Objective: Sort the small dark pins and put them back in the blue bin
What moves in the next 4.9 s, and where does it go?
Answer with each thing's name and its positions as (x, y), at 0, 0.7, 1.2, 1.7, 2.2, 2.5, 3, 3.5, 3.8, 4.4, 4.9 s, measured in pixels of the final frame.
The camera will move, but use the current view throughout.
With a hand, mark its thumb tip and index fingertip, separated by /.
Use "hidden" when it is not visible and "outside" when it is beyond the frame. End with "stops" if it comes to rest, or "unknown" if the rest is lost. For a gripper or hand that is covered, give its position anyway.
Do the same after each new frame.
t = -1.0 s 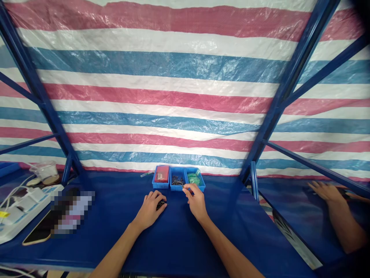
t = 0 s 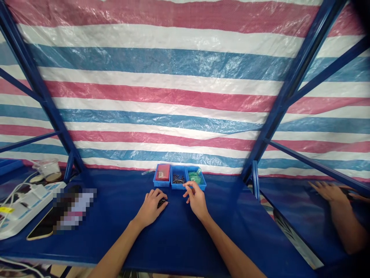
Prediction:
small dark metal pin: (185, 185) (182, 188) (185, 186) (183, 189) (180, 188) (171, 199) (175, 193) (185, 186) stops
right hand: (187, 185)/(185, 185) (185, 185)/(187, 195) (185, 184)/(187, 193) (183, 187)/(184, 191) (180, 191)/(179, 189) (172, 202)/(171, 199) (179, 193)/(176, 195) (185, 187)/(185, 188) stops

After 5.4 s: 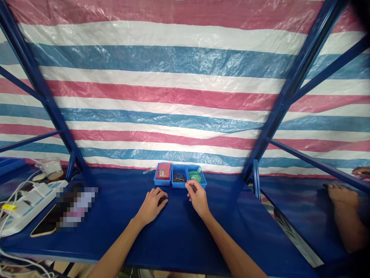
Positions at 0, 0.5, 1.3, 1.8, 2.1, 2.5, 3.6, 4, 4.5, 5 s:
small dark metal pin: (186, 183) (187, 184) (188, 182) (186, 184) (187, 184) (187, 183) (187, 186) (185, 184) (172, 201) (171, 199)
right hand: (187, 185)/(187, 186) (188, 185)/(189, 186) (189, 184)/(189, 186) (187, 185)/(188, 187) (188, 185)/(189, 187) (187, 185)/(187, 187) (187, 184)/(186, 188) (186, 185)/(184, 184) (173, 204)/(173, 202) (176, 199)/(175, 201)

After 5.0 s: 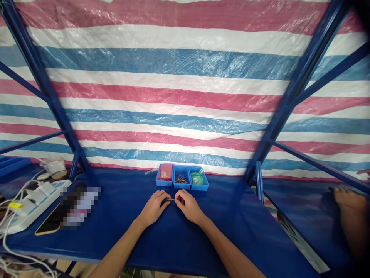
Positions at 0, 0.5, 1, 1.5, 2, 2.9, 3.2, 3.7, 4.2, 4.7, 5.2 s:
small dark metal pin: (173, 200) (185, 191) (189, 187) (186, 186) (187, 189) (186, 188) (188, 185) (187, 188) (187, 185) (186, 188) (188, 185)
right hand: (178, 200)/(177, 202) (188, 186)/(190, 190) (190, 184)/(188, 191) (189, 185)/(185, 186) (186, 188)/(189, 190) (187, 188)/(188, 191) (189, 185)/(188, 186) stops

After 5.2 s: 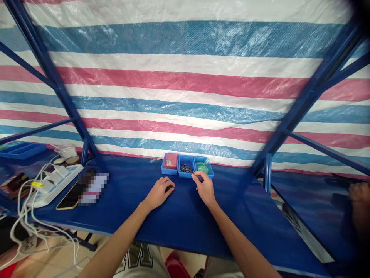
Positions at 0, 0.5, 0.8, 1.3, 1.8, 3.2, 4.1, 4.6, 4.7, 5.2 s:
small dark metal pin: (193, 174) (191, 174) (192, 174) (191, 177) (191, 175) (188, 177) (190, 175) (191, 174) (191, 173) (178, 191)
right hand: (193, 175)/(194, 176) (192, 175)/(190, 176) (192, 175)/(193, 177) (192, 177)/(192, 179) (192, 175)/(193, 178) (189, 178)/(191, 180) (191, 176)/(192, 182) (193, 174)/(191, 178) (193, 174)/(190, 174) (180, 191)/(181, 192)

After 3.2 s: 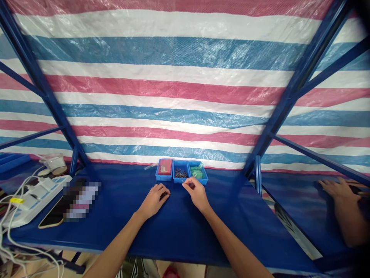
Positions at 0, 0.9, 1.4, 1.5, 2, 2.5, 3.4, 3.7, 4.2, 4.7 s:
small dark metal pin: (183, 184) (185, 181) (186, 180) (185, 179) (174, 199) (173, 199) (174, 197) (176, 194) (176, 196) (180, 187)
right hand: (184, 184)/(186, 187) (185, 182)/(187, 188) (188, 180)/(186, 184) (187, 180)/(185, 181) (175, 199)/(176, 199) (175, 198)/(175, 200) (176, 196)/(176, 199) (178, 194)/(177, 196) (177, 195)/(177, 196) (182, 187)/(180, 187)

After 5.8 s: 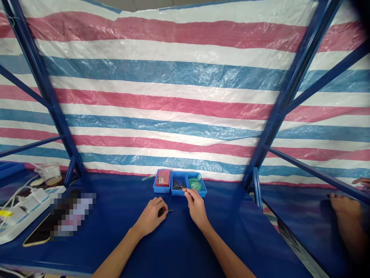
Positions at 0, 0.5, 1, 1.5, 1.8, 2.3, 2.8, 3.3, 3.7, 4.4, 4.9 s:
right hand: (187, 191)/(182, 190) (185, 192)/(185, 195) stops

